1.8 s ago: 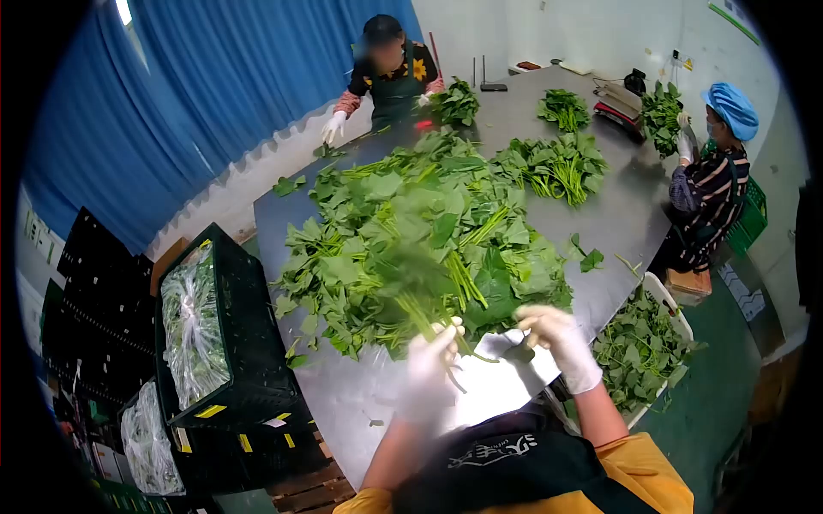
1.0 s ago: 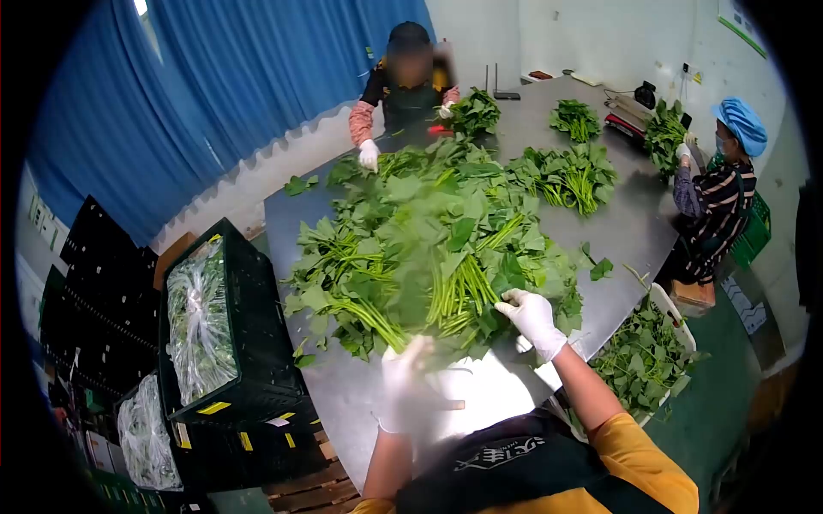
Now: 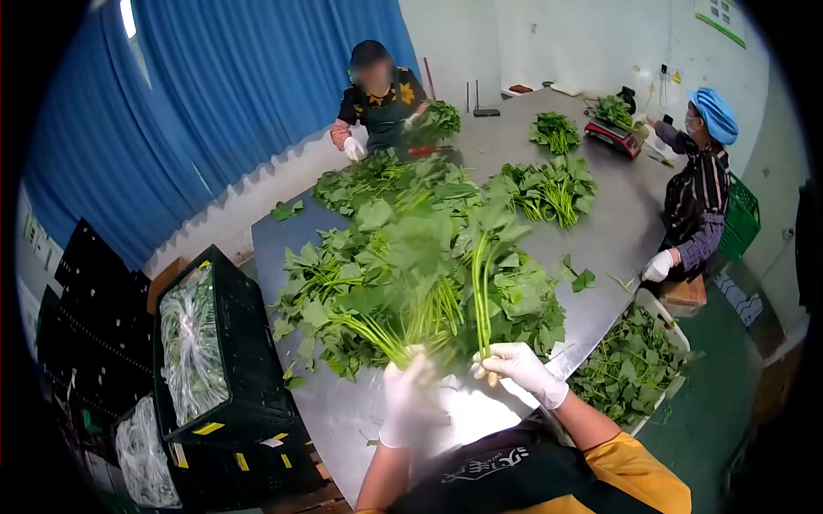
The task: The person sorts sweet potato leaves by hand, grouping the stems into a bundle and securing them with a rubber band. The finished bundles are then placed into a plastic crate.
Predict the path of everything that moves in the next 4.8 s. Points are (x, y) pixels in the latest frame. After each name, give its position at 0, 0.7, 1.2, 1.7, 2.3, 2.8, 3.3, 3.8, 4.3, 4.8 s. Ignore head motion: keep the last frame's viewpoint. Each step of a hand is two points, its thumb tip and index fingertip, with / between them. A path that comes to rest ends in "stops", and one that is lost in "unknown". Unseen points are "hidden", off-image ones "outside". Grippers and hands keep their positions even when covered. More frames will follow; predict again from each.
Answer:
bundle of sweet potato leaves: (386, 315) (411, 311) (416, 315) (420, 329) (403, 333) (409, 316) (408, 317) (400, 324) (402, 336) (402, 340)
left hand: (423, 356)/(420, 349) (449, 357)/(443, 349) (456, 353)/(461, 348) (473, 364)/(477, 350) (446, 344)/(447, 345) (467, 352)/(461, 347) (460, 351)/(456, 352) (442, 352)/(447, 342) (444, 374)/(458, 349) (440, 372)/(456, 346)
right hand: (486, 363)/(477, 360) (471, 401)/(465, 391) (478, 385)/(477, 388) (508, 376)/(507, 379) (584, 331)/(573, 321) (524, 352)/(517, 352) (476, 383)/(475, 371) (460, 382)/(458, 384) (454, 401)/(458, 389) (455, 415)/(450, 412)

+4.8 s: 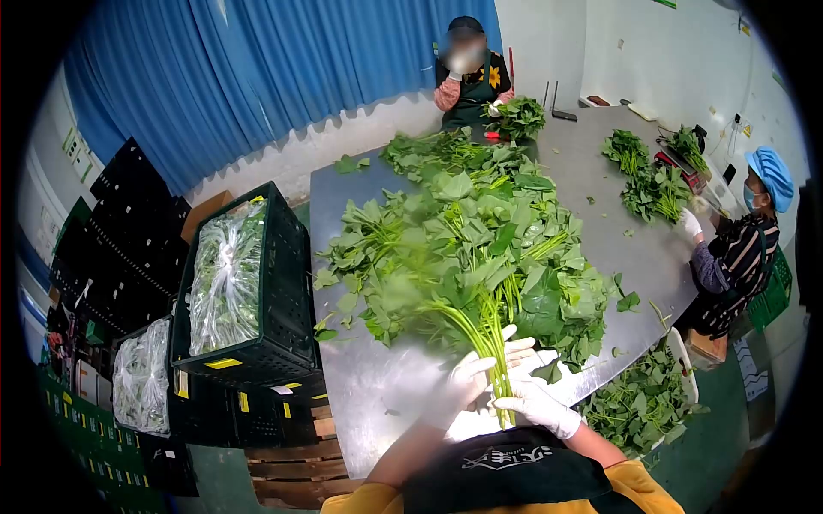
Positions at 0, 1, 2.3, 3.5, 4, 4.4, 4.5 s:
bundle of sweet potato leaves: (463, 315) (480, 299) (488, 299) (413, 297) (480, 276) (457, 302) (454, 280)
leafy sweet potato sprig: hidden hidden hidden (546, 235) (525, 268) hidden hidden
left hand: (495, 355)/(514, 332) (523, 351)/(524, 341) (511, 349)/(514, 349) (432, 341)/(444, 338) (506, 334)/(508, 322) (503, 339)/(505, 335) (459, 323)/(460, 318)
right hand: (495, 401)/(488, 398) (550, 379)/(546, 377) (601, 351)/(601, 342) (575, 270)/(563, 278) (529, 366)/(519, 370) (544, 358)/(535, 350) (607, 346)/(600, 344)

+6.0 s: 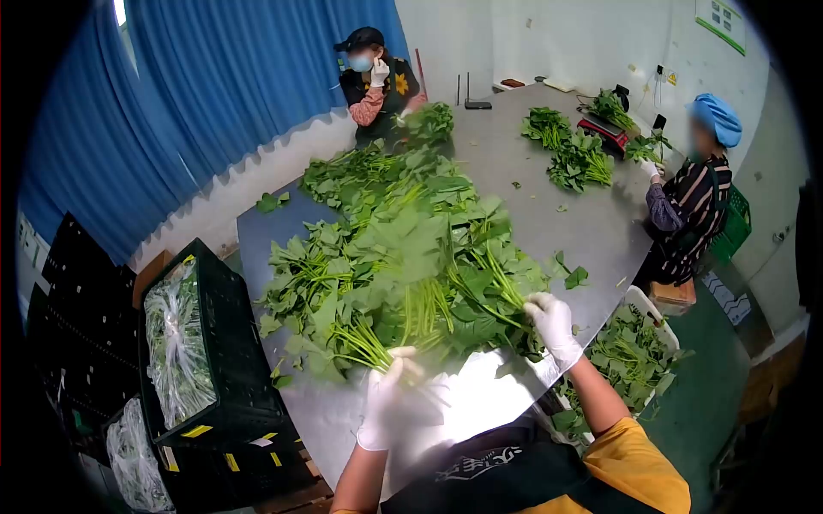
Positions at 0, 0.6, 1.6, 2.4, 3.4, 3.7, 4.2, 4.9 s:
bundle of sweet potato leaves: (354, 334) (357, 338) (401, 296) (411, 301) (399, 304) (391, 285) (430, 295) (311, 338)
small handful of sweet potato stems: (495, 276) (534, 252) (549, 273) (457, 291) hidden hidden hidden hidden
leafy sweet potato sprig: hidden hidden hidden hidden (465, 305) (582, 211) (458, 308) hidden
left hand: (399, 357)/(410, 352) (411, 373)/(418, 364) (443, 324)/(440, 318) (463, 347)/(460, 340) (449, 329)/(459, 328) (437, 301)/(443, 294) (469, 347)/(471, 339) (348, 352)/(350, 343)
right hand: (529, 305)/(531, 298) (560, 282)/(554, 274) (527, 341)/(522, 339) (467, 383)/(461, 366) (506, 332)/(504, 332) (561, 330)/(552, 328) (487, 385)/(486, 389) (515, 342)/(506, 329)

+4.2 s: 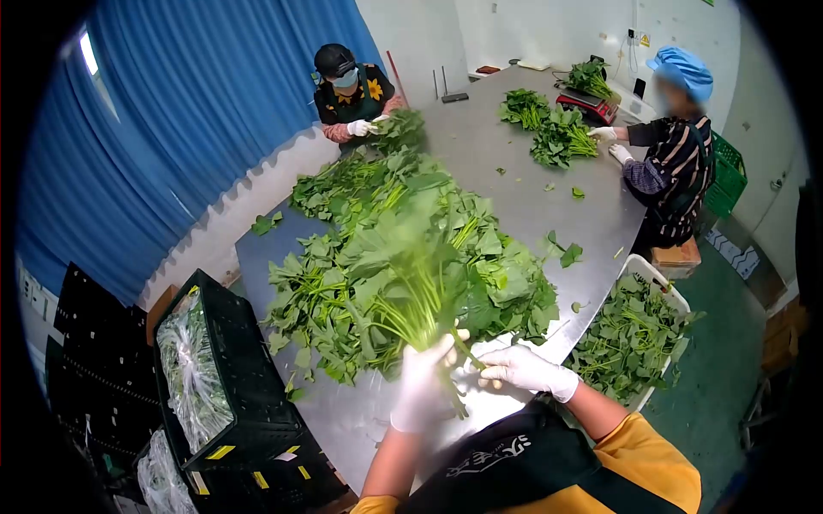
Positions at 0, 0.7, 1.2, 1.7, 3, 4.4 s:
bundle of sweet potato leaves: (411, 293) (306, 348) (315, 360) (381, 319) (391, 328) (323, 359)
left hand: (456, 339)/(458, 331) (342, 357)/(343, 348) (358, 360)/(359, 358) (445, 365)/(441, 358) (453, 358)/(449, 352) (364, 360)/(360, 354)
right hand: (482, 374)/(483, 378) (506, 329)/(497, 317) (431, 362)/(436, 365) (453, 394)/(462, 387) (468, 358)/(463, 361) (448, 341)/(445, 320)

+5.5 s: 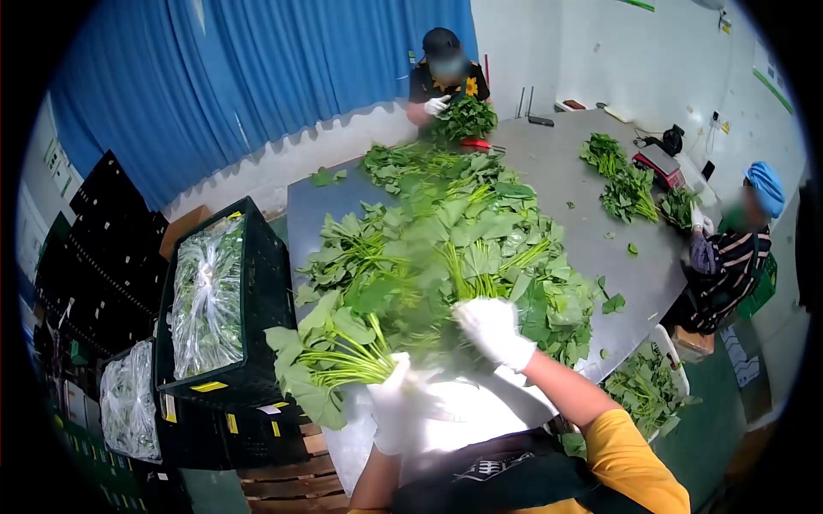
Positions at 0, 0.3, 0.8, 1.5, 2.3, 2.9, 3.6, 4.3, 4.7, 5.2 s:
bundle of sweet potato leaves: (337, 355) (361, 346) (440, 325) (388, 322) (357, 335) (452, 314) (394, 320) (352, 336) (371, 338) (356, 346)
leafy sweet potato sprig: (450, 257) (524, 223) (490, 310) hidden hidden hidden hidden hidden hidden hidden
leafy sweet potato sprig: hidden hidden hidden hidden (493, 238) (493, 311) hidden hidden hidden hidden
left hand: (407, 362)/(409, 358) (424, 358)/(424, 353) (495, 353)/(491, 342) (441, 336)/(431, 332) (412, 348)/(414, 345) (502, 348)/(501, 337) (420, 351)/(418, 339) (407, 348)/(394, 328) (416, 355)/(414, 342) (403, 355)/(402, 349)
right hand: (462, 318)/(469, 317) (566, 304)/(559, 298) (527, 377)/(512, 371) (661, 347)/(644, 334) (548, 290)/(537, 301) (531, 375)/(520, 383) (471, 337)/(494, 333) (489, 324)/(497, 327) (493, 327)/(505, 309) (535, 272)/(529, 282)

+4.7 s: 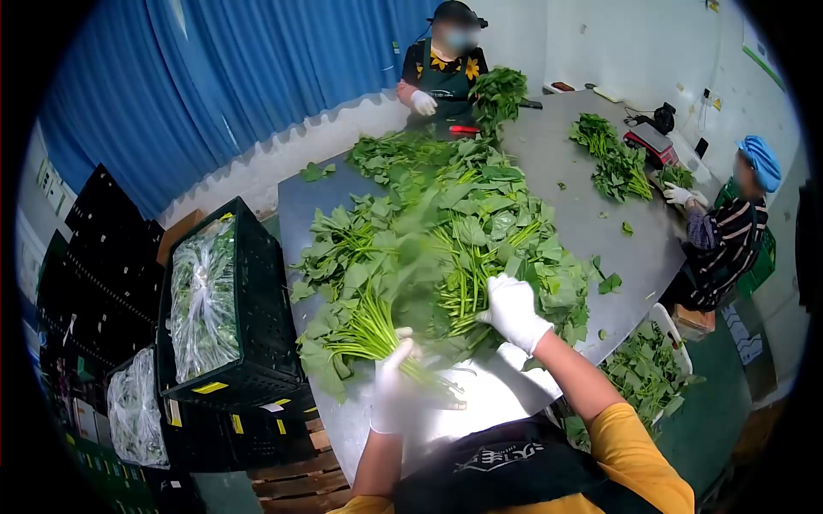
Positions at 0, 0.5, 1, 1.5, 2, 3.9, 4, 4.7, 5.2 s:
bundle of sweet potato leaves: (360, 328) (347, 337) (386, 302) (405, 302) (341, 315) (422, 300) (384, 304) (309, 343) (388, 319)
leafy sweet potato sprig: hidden (445, 214) (445, 272) hidden hidden hidden hidden hidden hidden
left hand: (406, 343)/(404, 329) (393, 343)/(393, 337) (447, 315)/(434, 305) (459, 331)/(447, 319) (393, 322)/(383, 311) (489, 332)/(483, 322) (454, 322)/(444, 313) (372, 336)/(360, 327) (455, 339)/(456, 327)
right hand: (485, 310)/(497, 292) (524, 252)/(518, 263) (507, 337)/(498, 346) (492, 351)/(477, 353) (602, 288)/(586, 261) (522, 343)/(515, 343) (614, 313)/(609, 304) (458, 338)/(466, 340) (482, 371)/(474, 373)

